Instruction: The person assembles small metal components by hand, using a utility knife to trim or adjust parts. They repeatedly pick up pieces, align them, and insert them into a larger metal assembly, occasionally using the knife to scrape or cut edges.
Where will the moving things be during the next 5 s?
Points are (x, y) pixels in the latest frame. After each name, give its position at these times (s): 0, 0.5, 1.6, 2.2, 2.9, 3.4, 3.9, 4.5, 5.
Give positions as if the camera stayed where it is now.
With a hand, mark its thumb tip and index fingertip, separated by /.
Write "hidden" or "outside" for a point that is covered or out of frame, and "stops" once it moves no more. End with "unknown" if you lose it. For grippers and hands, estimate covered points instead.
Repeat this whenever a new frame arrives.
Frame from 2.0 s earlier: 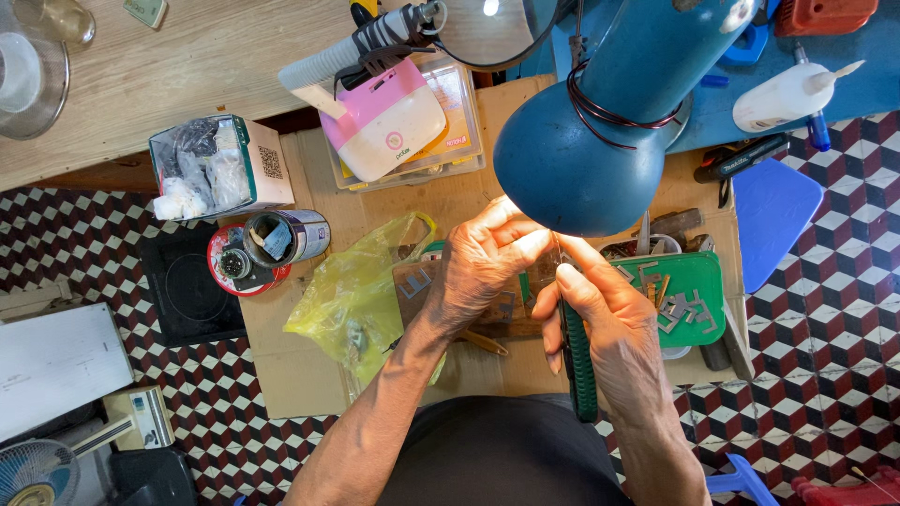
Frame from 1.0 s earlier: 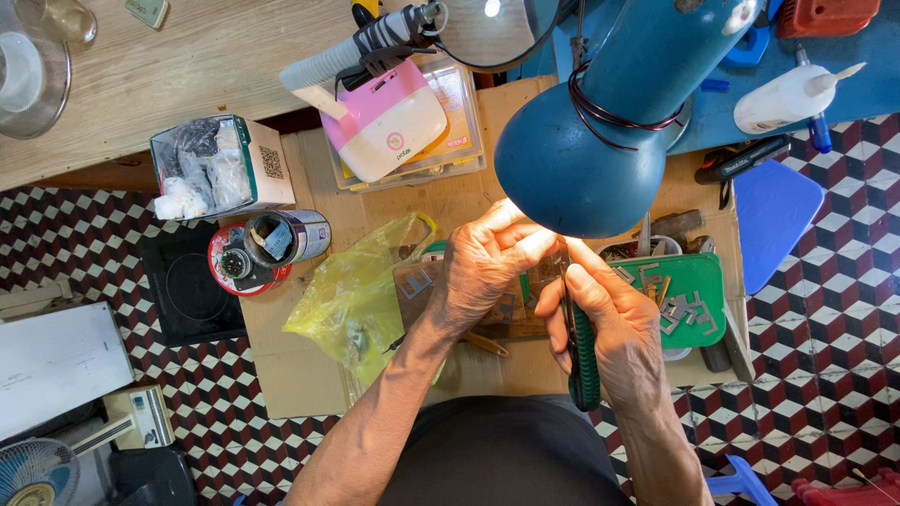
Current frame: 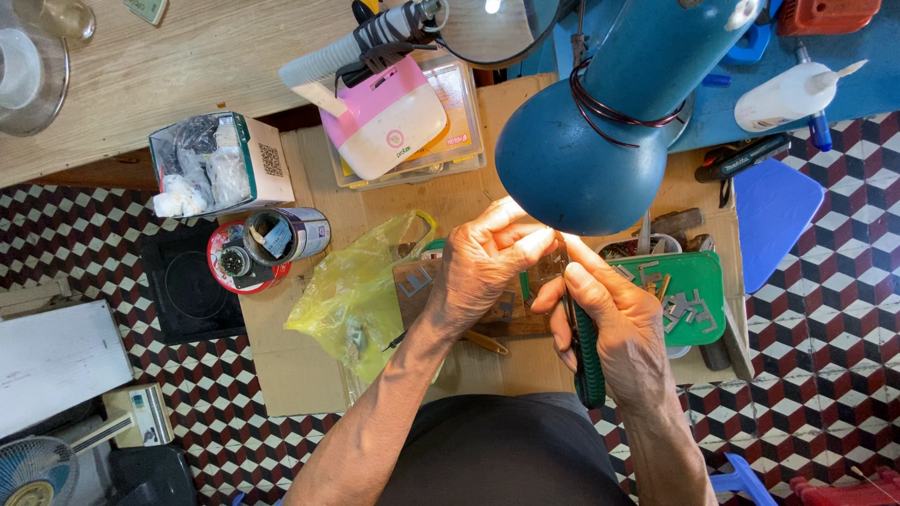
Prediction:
green utility knife: (585, 340) (572, 340) (551, 339) (558, 339) (567, 342) (570, 344) (566, 375) (547, 401) (554, 425)
small E-shaped metal plate: hidden (545, 231) (533, 230) (530, 227) (526, 222) (535, 252) (527, 271) (524, 315) (537, 348)
left hand: (542, 236)/(549, 202) (529, 238)/(546, 216) (518, 224)/(530, 212) (517, 226)/(530, 213) (510, 224)/(515, 221) (516, 232)/(536, 216) (529, 290)/(532, 247) (510, 331)/(530, 309) (515, 349)/(537, 341)
right hand: (581, 270)/(564, 229) (562, 275)/(553, 235) (544, 279)/(545, 240) (554, 280)/(540, 241) (551, 281)/(539, 246) (551, 282)/(542, 247) (556, 319)/(532, 283) (534, 354)/(525, 316) (548, 381)/(535, 338)

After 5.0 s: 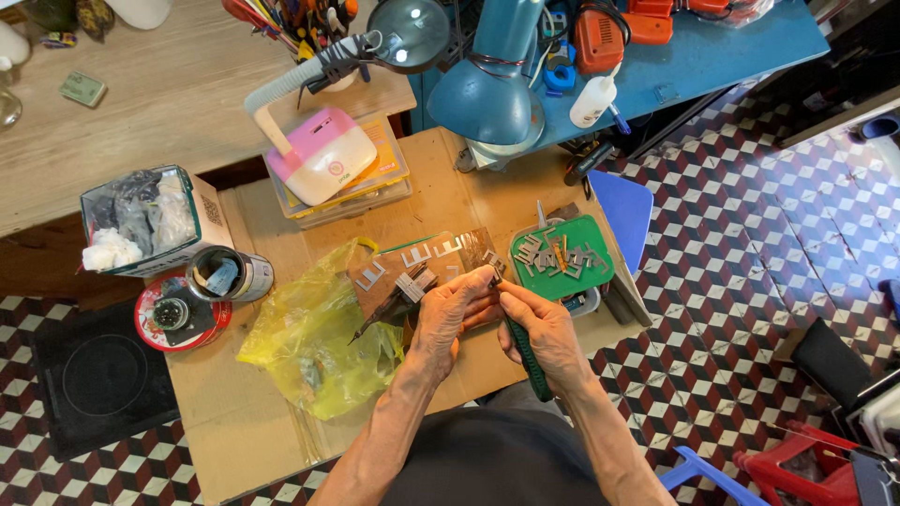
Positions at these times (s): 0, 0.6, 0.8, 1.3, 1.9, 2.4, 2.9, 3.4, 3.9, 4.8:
green utility knife: (523, 347) (592, 290) (594, 267) (585, 332) (503, 316) (516, 326) stops
small E-shaped metal plate: (494, 277) (492, 287) (512, 287) (496, 272) (462, 242) (482, 187) (483, 183) (485, 178) stops
green plastic lid with metal plates: (561, 259) (563, 256) (560, 252) (583, 247) stops
left hand: (477, 276)/(492, 279) (480, 285)/(497, 275) (497, 282)/(514, 272) (476, 269)/(496, 268) (449, 240)/(460, 235) (468, 192)/(478, 181) (475, 173)/(483, 163) (490, 182)/(473, 153) (488, 188)/(472, 163) (489, 188)/(475, 161)
right hand: (508, 296)/(490, 280) (591, 245)/(576, 254) (593, 228)/(580, 231) (571, 288)/(552, 290) (495, 294)/(504, 269) (491, 197)/(490, 177) (488, 187)/(484, 171) (492, 185)/(490, 160) stops

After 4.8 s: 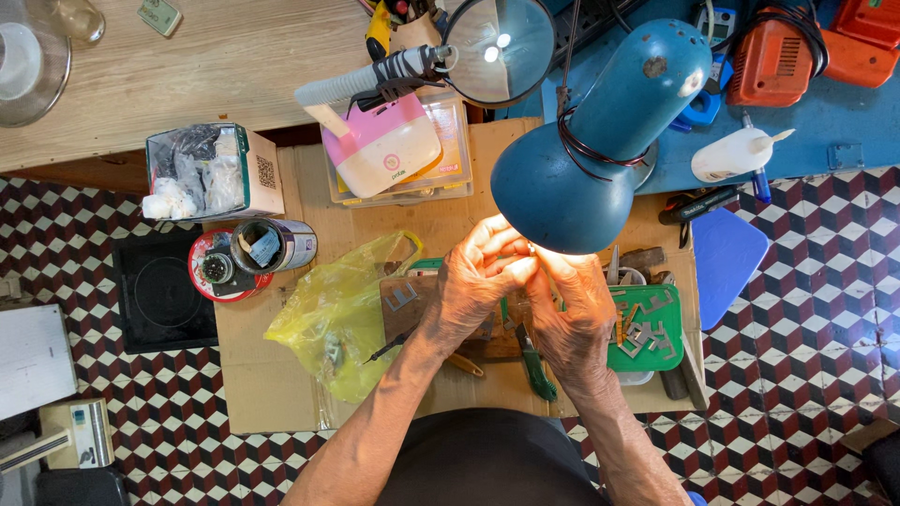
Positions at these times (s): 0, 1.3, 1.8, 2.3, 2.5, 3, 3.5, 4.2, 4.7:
small E-shaped metal plate: (532, 249) (524, 245) (527, 243) (528, 244) (528, 244) (529, 244) (519, 289) (530, 335) (485, 335)
left hand: (529, 264)/(526, 216) (525, 259)/(520, 203) (527, 256)/(526, 208) (528, 255)/(525, 207) (529, 254)/(524, 206) (523, 257)/(513, 208) (523, 303)/(519, 282) (445, 357)/(413, 305) (442, 343)/(423, 310)
right hand: (533, 267)/(535, 242) (537, 256)/(535, 238) (539, 245)/(536, 233) (539, 250)/(540, 236) (537, 248)/(539, 236) (538, 253)/(539, 239) (531, 321)/(536, 294) (535, 347)/(533, 335) (492, 355)/(490, 342)

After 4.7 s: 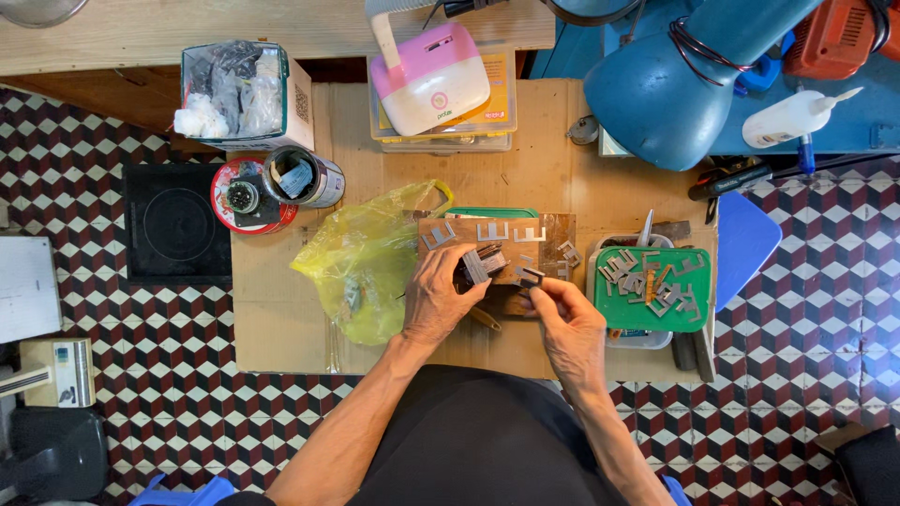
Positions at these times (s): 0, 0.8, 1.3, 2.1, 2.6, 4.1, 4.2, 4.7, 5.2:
small E-shaped metal plate: (530, 277) (520, 270) (513, 274) (514, 263) (516, 260) (575, 303) (574, 296) (566, 287) (565, 282)
laminated metal transformer assembly: (480, 264) (480, 265) (480, 263) (492, 257) (498, 257) (544, 295) (543, 291) (542, 281) (541, 280)
left hand: (485, 282)/(472, 246) (487, 282)/(472, 246) (483, 280)/(470, 243) (503, 278)/(491, 251) (510, 277)/(496, 249) (545, 329)/(533, 274) (541, 321)/(527, 269) (546, 311)/(525, 262) (558, 309)/(523, 255)
right hand: (538, 295)/(534, 285) (520, 284)/(522, 275) (517, 286)/(521, 279) (520, 282)/(521, 268) (526, 287)/(521, 263) (571, 323)/(587, 264) (574, 317)/(587, 271) (565, 303)/(580, 273) (566, 301)/(589, 278)

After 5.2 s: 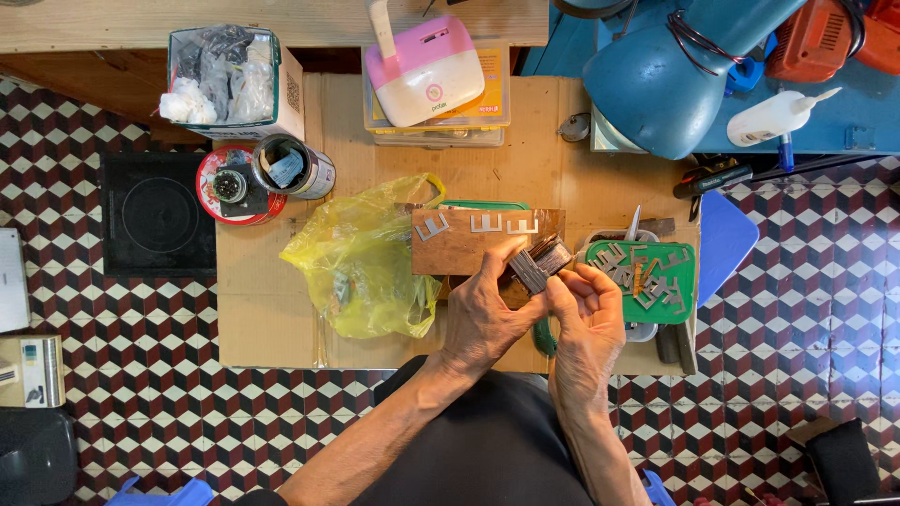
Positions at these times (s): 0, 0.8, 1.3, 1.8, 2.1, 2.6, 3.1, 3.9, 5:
laminated metal transformer assembly: (534, 267) (536, 268) (540, 269) (541, 268) (540, 262) (499, 257) (487, 264) (489, 264) (503, 262)
left hand: (552, 293)/(519, 240) (553, 291)/(526, 245) (548, 291)/(530, 256) (550, 291)/(532, 255) (548, 283)/(525, 251) (473, 242)/(505, 253) (459, 247)/(497, 260) (458, 249)/(495, 263) (476, 247)/(514, 265)
right hand: (559, 287)/(580, 266) (564, 285)/(562, 279) (561, 283)/(564, 272) (564, 283)/(562, 276) (563, 287)/(566, 271) (573, 254)/(574, 243) (525, 271)/(524, 254) (513, 287)/(511, 261) (522, 285)/(518, 260)

